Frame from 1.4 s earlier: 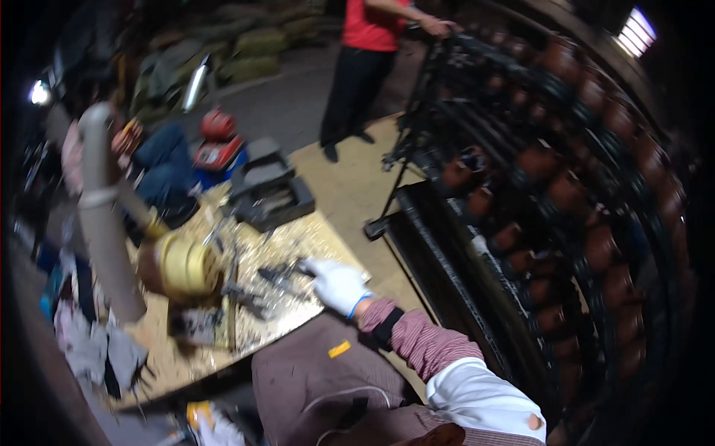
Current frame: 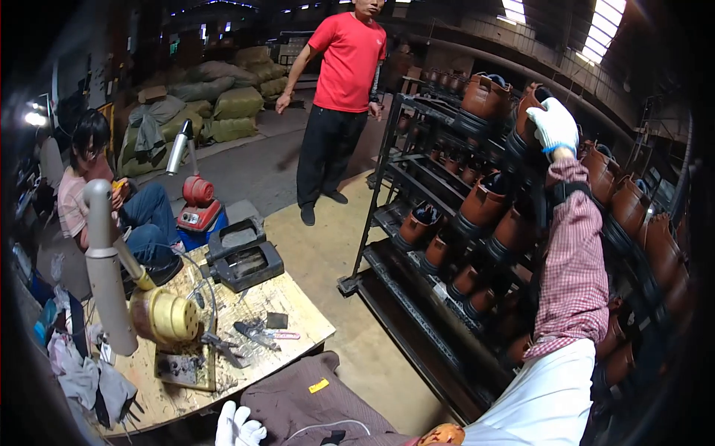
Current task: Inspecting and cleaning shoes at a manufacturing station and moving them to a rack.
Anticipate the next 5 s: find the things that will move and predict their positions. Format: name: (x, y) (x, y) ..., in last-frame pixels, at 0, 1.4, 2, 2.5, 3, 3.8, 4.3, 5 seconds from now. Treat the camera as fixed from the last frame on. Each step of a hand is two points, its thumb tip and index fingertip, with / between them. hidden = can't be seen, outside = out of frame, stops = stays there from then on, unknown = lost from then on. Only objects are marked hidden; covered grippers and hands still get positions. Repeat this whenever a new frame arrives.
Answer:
brown leather lace-up boot: (532, 120) (168, 431) (169, 385) (117, 357) (148, 400) (187, 379) (206, 413) (193, 390)
left hand: (240, 424)/(230, 403) (177, 431)/(169, 417) (149, 398)/(148, 391) (108, 355)/(94, 372) (130, 407)/(121, 414) (155, 397)/(154, 386) (220, 429)/(186, 415) (185, 412)/(166, 404)
right hand: (527, 111)/(537, 110) (314, 417)/(294, 398) (326, 417)/(310, 402) (285, 413)/(267, 396) (280, 443)/(280, 442) (227, 391)/(212, 369) (202, 419)/(190, 414) (271, 405)/(255, 370)

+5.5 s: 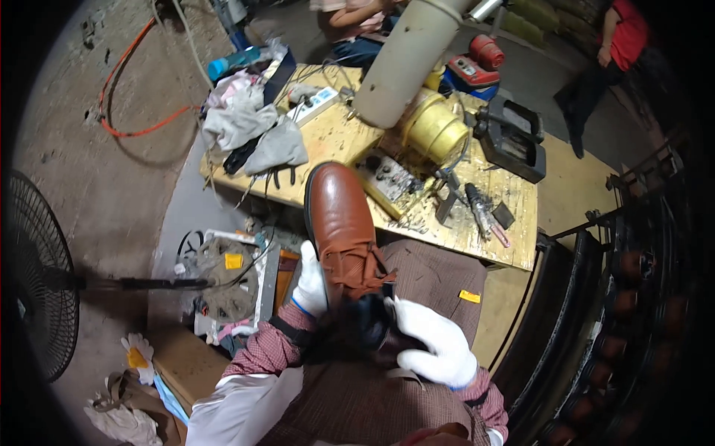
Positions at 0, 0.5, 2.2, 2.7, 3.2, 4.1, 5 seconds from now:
brown leather lace-up boot: (349, 254) (657, 282) hidden hidden hidden hidden hidden
brown leather lace-up boot: hidden hidden (568, 291) (358, 200) (360, 197) (572, 318) hidden
left hand: (313, 239)/(358, 235) (493, 245)/(512, 219) (399, 271)/(439, 255) (336, 212)/(356, 199) (306, 191)/(349, 186) (449, 281)/(476, 259) (432, 243)/(439, 256)
right hand: (396, 359)/(397, 314) (556, 407)/(573, 396) (509, 404)/(530, 383) (473, 341)/(484, 314) (460, 331)/(469, 311) (550, 386)/(570, 365) unknown

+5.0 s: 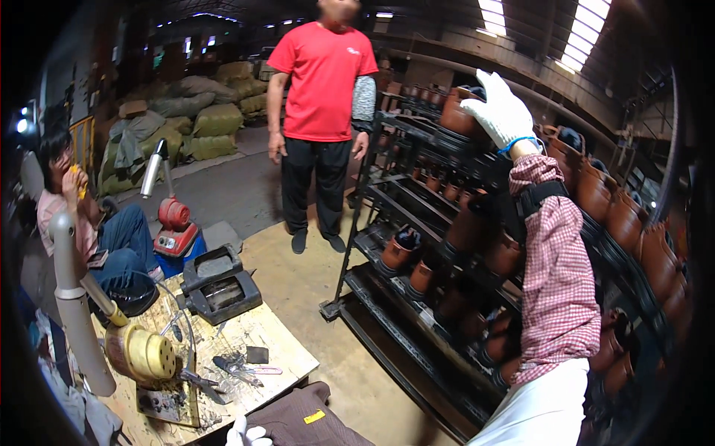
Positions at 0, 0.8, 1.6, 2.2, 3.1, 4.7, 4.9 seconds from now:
brown leather lace-up boot: (461, 115) outside (162, 442) (147, 419) (126, 429) (139, 430) (124, 431)
left hand: (230, 426)/(248, 425) outside/(203, 438) outside/(148, 431) (122, 428)/(123, 415) (107, 427)/(103, 428) (130, 424)/(114, 414) unknown
right hand: (465, 104)/(477, 74) outside outside/(307, 444) outside/(323, 440) outside/(155, 439) outside/(319, 444) outside/(291, 443)

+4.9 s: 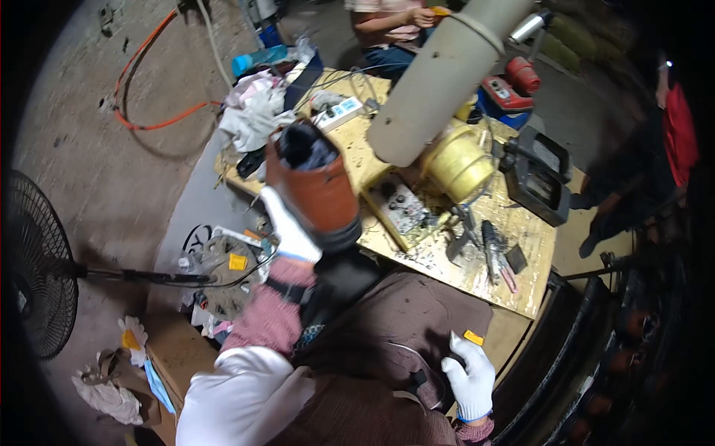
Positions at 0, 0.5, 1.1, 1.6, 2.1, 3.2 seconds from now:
brown leather lace-up boot: (313, 184) (433, 316) hidden hidden hidden hidden
left hand: (262, 193)/(295, 176) (347, 272)/(404, 255) (401, 300)/(436, 291) (412, 304)/(425, 276) (430, 300)/(428, 313) (447, 358)/(458, 337)
right hand: (443, 364)/(454, 346) (433, 437)/(444, 418) unknown

